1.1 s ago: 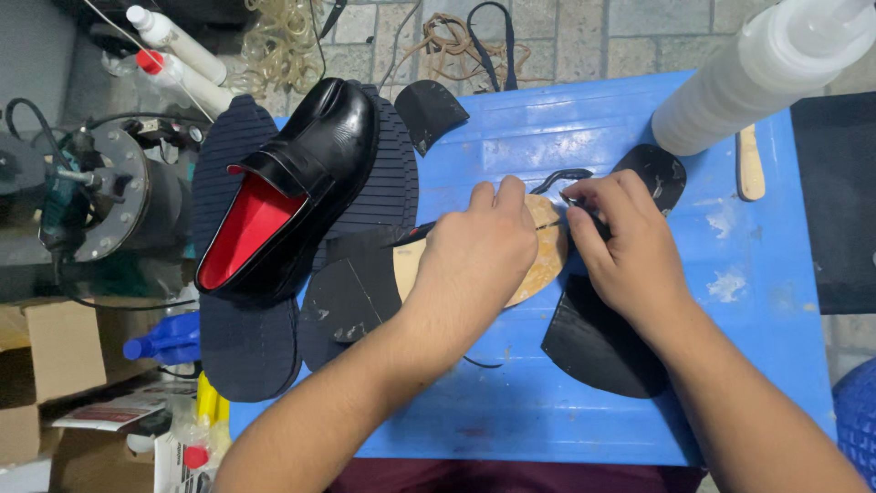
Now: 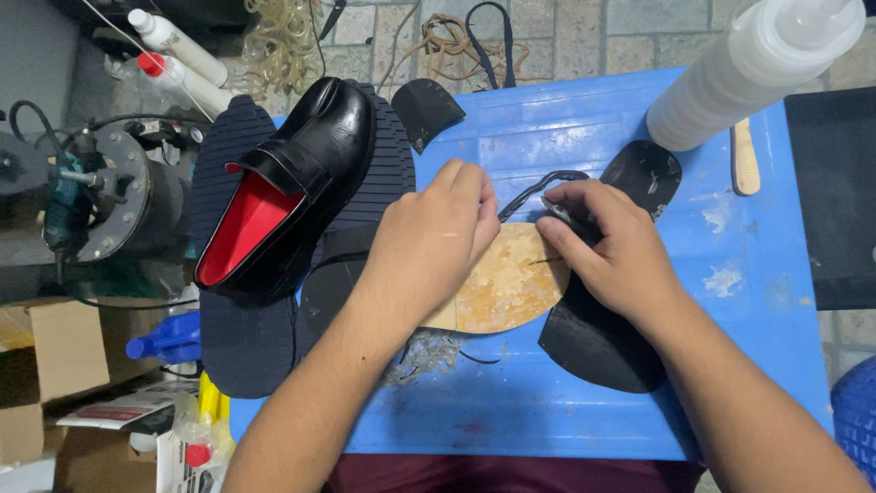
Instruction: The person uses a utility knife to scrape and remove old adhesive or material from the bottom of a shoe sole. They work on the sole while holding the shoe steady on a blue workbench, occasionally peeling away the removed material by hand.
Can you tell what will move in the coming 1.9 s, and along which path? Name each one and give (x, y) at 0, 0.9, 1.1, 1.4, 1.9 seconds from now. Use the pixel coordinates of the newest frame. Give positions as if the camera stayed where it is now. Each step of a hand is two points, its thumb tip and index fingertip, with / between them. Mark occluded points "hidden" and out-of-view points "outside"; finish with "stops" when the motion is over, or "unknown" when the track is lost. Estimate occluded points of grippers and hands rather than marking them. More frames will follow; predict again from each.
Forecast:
small utility knife blade: (557, 210) (531, 216) stops
left hand: (492, 204)/(476, 195) (497, 303)/(462, 198) (506, 298)/(461, 201) (505, 293)/(465, 205) (505, 291)/(465, 204)
right hand: (546, 222)/(554, 194) (536, 230)/(536, 206) (527, 226)/(527, 202) (524, 224)/(522, 203) (534, 220)/(530, 199)

